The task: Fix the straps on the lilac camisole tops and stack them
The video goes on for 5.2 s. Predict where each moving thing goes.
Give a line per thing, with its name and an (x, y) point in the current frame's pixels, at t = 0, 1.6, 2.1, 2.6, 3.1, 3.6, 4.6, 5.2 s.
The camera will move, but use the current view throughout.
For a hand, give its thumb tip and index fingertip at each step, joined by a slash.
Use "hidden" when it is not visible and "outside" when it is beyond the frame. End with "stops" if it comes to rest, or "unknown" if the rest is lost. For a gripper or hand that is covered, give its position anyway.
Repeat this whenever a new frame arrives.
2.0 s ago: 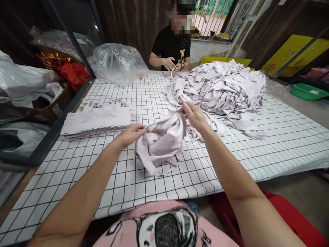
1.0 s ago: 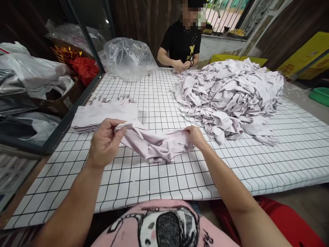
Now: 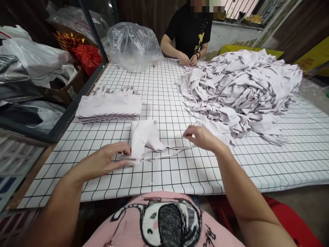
lilac camisole top: (145, 139) (169, 136) (188, 125) (160, 140) (153, 111) (158, 145) (161, 154) (160, 154)
left hand: (130, 157)/(129, 154) (130, 124)/(131, 126) unknown
right hand: (187, 133)/(183, 136) (197, 113)/(194, 120) (269, 110)/(268, 116) (191, 138)/(194, 140) (205, 107)/(201, 110) (200, 131)/(199, 128) (190, 161)/(194, 165) (193, 165)/(195, 164)

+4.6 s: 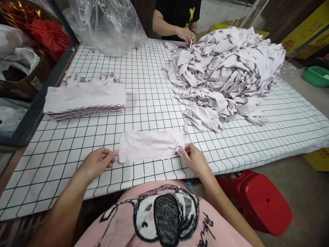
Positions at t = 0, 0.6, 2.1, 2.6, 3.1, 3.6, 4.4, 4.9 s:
lilac camisole top: (151, 145) (150, 146) (152, 150) (157, 128) (163, 54) (156, 140) (154, 142) (154, 139)
left hand: (121, 153)/(114, 157) (126, 156)/(116, 158) (123, 160)/(117, 161) unknown
right hand: (181, 150)/(185, 153) (185, 153)/(186, 152) (185, 156)/(188, 160) (194, 104)/(195, 103) (211, 61)/(204, 54) (188, 149)/(188, 149) (168, 97)/(172, 102) (179, 95)/(179, 93)

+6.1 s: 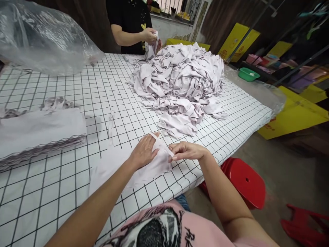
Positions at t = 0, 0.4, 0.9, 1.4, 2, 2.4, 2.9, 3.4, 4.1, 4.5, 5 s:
lilac camisole top: (131, 167) (137, 168) (139, 167) (139, 163) (134, 168) (134, 168) (134, 169) (133, 171) (133, 171) (133, 168) (132, 168)
left hand: (159, 149)/(160, 133) (153, 140)/(157, 142) (158, 130)/(156, 135) (151, 129)/(149, 130) (144, 151)/(142, 151) (140, 150)/(143, 152) (144, 156)/(141, 155) (143, 154)/(143, 156) (144, 153)/(143, 156) (144, 152)/(145, 155) (146, 154)/(143, 145)
right hand: (175, 161)/(170, 163) (157, 138)/(158, 144) (153, 138)/(154, 144) (149, 133)/(151, 136) (142, 146)/(145, 147) (145, 142)/(145, 141) (146, 146)/(146, 148) (143, 150)/(144, 152) (144, 151)/(145, 152) (144, 149)/(147, 152) (145, 123)/(146, 123)

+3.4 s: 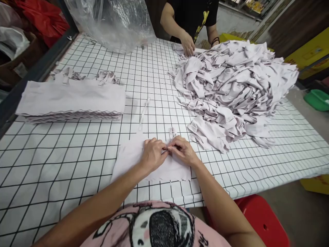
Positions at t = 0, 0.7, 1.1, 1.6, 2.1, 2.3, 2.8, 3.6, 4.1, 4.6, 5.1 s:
lilac camisole top: (153, 163) (153, 163) (154, 161) (154, 160) (153, 159) (155, 159) (150, 163) (148, 168) (144, 165) stops
left hand: (167, 150)/(166, 153) (167, 150)/(166, 152) (168, 149)/(168, 152) (169, 151)/(169, 141) (174, 155)/(174, 141) (173, 155)/(173, 141) (148, 150)/(152, 138) (139, 145)/(151, 133) (140, 138)/(148, 138) (140, 135)/(147, 133) (142, 145)/(142, 144)
right hand: (169, 147)/(169, 149) (170, 148)/(169, 149) (170, 147)/(171, 150) (180, 120)/(180, 120) (178, 128)/(182, 124) (179, 119)/(182, 119) (135, 119)/(137, 121) (142, 146)/(147, 148) (149, 166)/(151, 167) (154, 168)/(151, 168) (144, 137)/(148, 137)

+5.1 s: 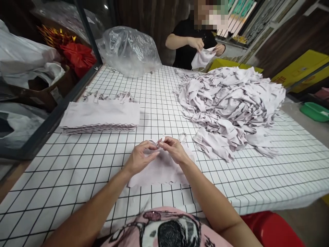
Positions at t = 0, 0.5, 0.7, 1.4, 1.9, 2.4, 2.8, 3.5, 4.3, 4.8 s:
left hand: (157, 151)/(157, 151) (152, 149)/(154, 151) (152, 150)/(154, 152) (152, 155)/(153, 157) (149, 151)/(149, 154) (154, 158)/(149, 158) (153, 157)/(150, 159) (152, 157)/(149, 161) (154, 158)/(150, 159) (154, 148)/(153, 148)
right hand: (160, 144)/(161, 145) (157, 143)/(155, 140) (153, 149)/(152, 149) (156, 154)/(160, 155) (151, 150)/(154, 151) (154, 150)/(155, 153) (153, 152)/(153, 155) (153, 155)/(152, 156) (158, 139)/(153, 138) (143, 130)/(148, 132)

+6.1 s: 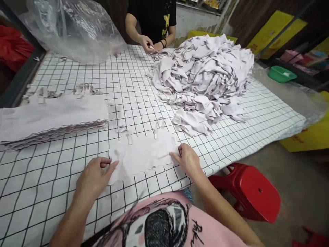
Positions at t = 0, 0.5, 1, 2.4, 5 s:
lilac camisole top: (144, 155) (150, 156) (154, 168) (45, 113) (51, 111)
left hand: (116, 161)/(108, 163) (122, 165)/(112, 163) (94, 173)/(90, 180) unknown
right hand: (172, 153)/(180, 153) (183, 152)/(184, 155) (191, 139)/(192, 137) (98, 104)/(100, 104) (170, 129)/(170, 127)

